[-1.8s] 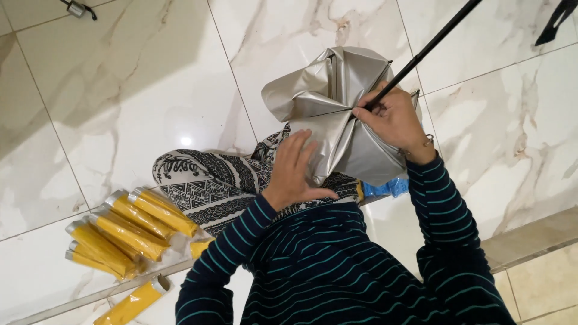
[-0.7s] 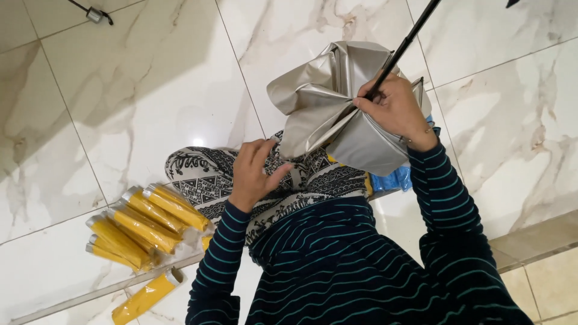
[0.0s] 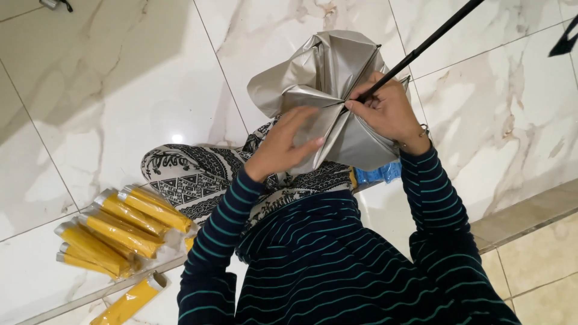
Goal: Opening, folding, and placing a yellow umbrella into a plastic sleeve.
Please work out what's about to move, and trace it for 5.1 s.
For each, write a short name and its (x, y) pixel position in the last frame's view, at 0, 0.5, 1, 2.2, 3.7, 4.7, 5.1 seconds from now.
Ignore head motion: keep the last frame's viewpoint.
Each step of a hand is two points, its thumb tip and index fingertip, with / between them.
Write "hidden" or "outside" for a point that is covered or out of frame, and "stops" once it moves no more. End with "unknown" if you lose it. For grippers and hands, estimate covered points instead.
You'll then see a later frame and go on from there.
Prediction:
left hand: (324, 144)/(321, 115) (350, 152)/(337, 112) (363, 166)/(342, 120) (319, 133)/(331, 84) (321, 145)/(343, 112) (283, 140)/(288, 136) (283, 147)/(284, 141)
right hand: (348, 103)/(350, 97) (344, 122)/(347, 100) (347, 122)/(352, 104) (347, 116)/(347, 98) (344, 101)/(342, 91) (342, 93)/(343, 90) (338, 97)/(338, 93)

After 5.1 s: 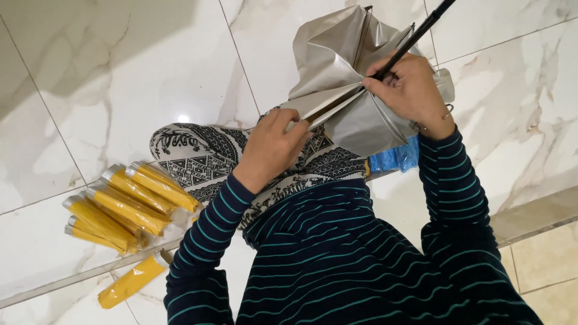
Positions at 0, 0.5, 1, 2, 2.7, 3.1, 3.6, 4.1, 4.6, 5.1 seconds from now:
yellow and silver folding umbrella: (363, 79) (370, 76) (373, 80) (375, 97) (382, 92) (373, 91) (371, 91) (367, 92) (368, 92) (370, 100)
left hand: (301, 132)/(303, 126) (307, 128)/(308, 118) (345, 163)/(350, 159) (347, 116)/(375, 69) (348, 132)/(385, 89) (341, 162)/(345, 126) (305, 124)/(311, 108) (303, 121)/(307, 111) (309, 145)/(310, 144) (317, 109)/(325, 88)
right hand: (365, 80)/(365, 76) (375, 76)/(375, 73) (376, 86)/(375, 80) (376, 110)/(372, 104) (376, 100)/(374, 88) (370, 95)/(368, 89) (369, 93)/(367, 85) (372, 91)/(370, 84) (374, 94)/(374, 86) (375, 104)/(373, 97)

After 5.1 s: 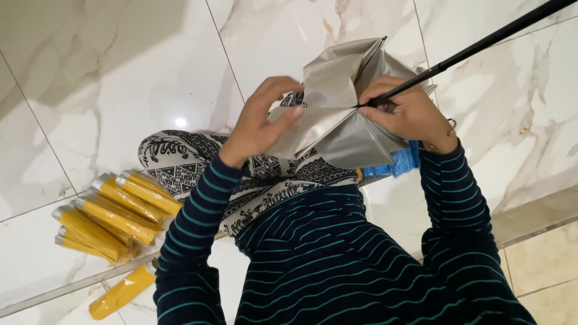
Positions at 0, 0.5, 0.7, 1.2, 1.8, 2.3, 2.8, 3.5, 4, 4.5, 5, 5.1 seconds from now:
left hand: (302, 115)/(309, 94) (356, 163)/(347, 112) (364, 165)/(346, 115) (379, 166)/(345, 118) (370, 178)/(349, 121) (330, 83)/(323, 75) (320, 127)/(341, 85) (330, 143)/(363, 97) (316, 155)/(311, 148) (321, 161)/(323, 159) (354, 128)/(360, 97) (351, 130)/(358, 97)
right hand: (361, 109)/(358, 103) (363, 117)/(361, 102) (365, 121)/(366, 103) (354, 119)/(360, 106) (362, 114)/(366, 103) (361, 118)/(360, 105) (364, 109)/(365, 94) (356, 104)/(356, 93) (364, 99)/(365, 89) (359, 105)/(358, 91) (362, 110)/(359, 95) (361, 110)/(359, 94)

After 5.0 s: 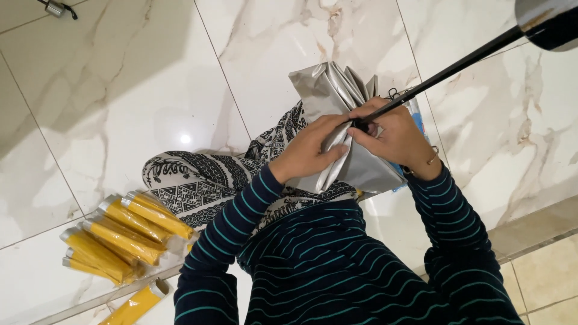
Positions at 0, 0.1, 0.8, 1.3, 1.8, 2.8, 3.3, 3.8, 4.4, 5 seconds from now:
yellow and silver folding umbrella: (350, 124) (350, 123) (349, 121) (346, 128) (348, 125) (349, 119) (317, 66) (287, 36) (263, 32) (261, 105)
left hand: (345, 147)/(350, 118) (343, 149)/(348, 117) (363, 168)/(352, 124) (327, 128)/(344, 111) (292, 102)/(298, 98) (287, 85)/(292, 72) (300, 157)/(300, 143) (291, 86)/(299, 91) (268, 85)/(261, 74) (215, 117)/(221, 87)
right hand: (352, 130)/(348, 116) (351, 130)/(348, 116) (353, 130)/(355, 119) (349, 127)/(350, 124) (359, 123)/(356, 119) (361, 114)/(361, 109) (364, 62)/(365, 64) (303, 84)/(306, 81) (263, 121)/(255, 103) (329, 113)/(331, 107)

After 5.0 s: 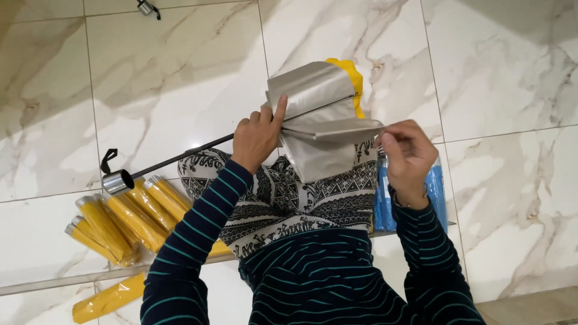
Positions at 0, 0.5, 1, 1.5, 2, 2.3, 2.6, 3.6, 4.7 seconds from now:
yellow and silver folding umbrella: (318, 117) (318, 127) (319, 130) (319, 132) (314, 132) (312, 131) (315, 135) (313, 120) (310, 141)
left hand: (269, 120)/(285, 95) (267, 122)/(288, 105) (265, 152)/(287, 105) (275, 158)/(285, 111) (262, 130)/(285, 116) (258, 128)/(283, 118) (261, 130)/(282, 121) (263, 140)/(291, 116) (266, 146)/(299, 137)
right hand: (380, 135)/(382, 131) (358, 112)/(363, 92) (347, 137)/(367, 112) (343, 149)/(364, 124) (351, 159)/(361, 115) (327, 180)/(329, 172) (352, 151)/(366, 115) (338, 141)/(359, 107) (311, 130)/(324, 127)

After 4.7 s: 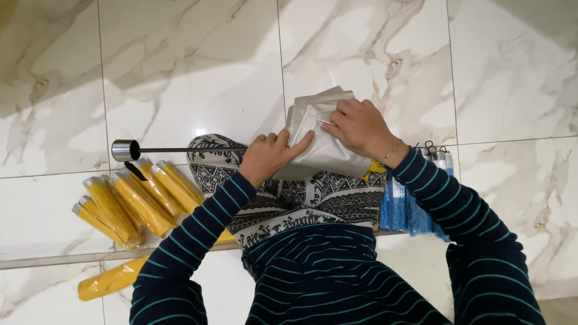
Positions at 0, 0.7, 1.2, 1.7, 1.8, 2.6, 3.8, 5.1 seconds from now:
yellow and silver folding umbrella: (323, 137) (328, 160) (329, 152) (333, 145) (329, 141) (328, 161) (328, 151) (325, 150)
left hand: (278, 140)/(312, 133) (289, 149)/(310, 144) (302, 145)/(309, 138) (301, 167)/(313, 132) (300, 165)/(313, 132) (289, 156)/(314, 149) (301, 165)/(308, 133) (285, 156)/(310, 143)
right hand: (324, 126)/(338, 123) (310, 112)/(321, 112) (331, 164)/(321, 139) (322, 142)/(317, 137) (325, 159)/(314, 135) (307, 134)/(311, 131) (330, 148)/(322, 142) (324, 147)/(338, 140)

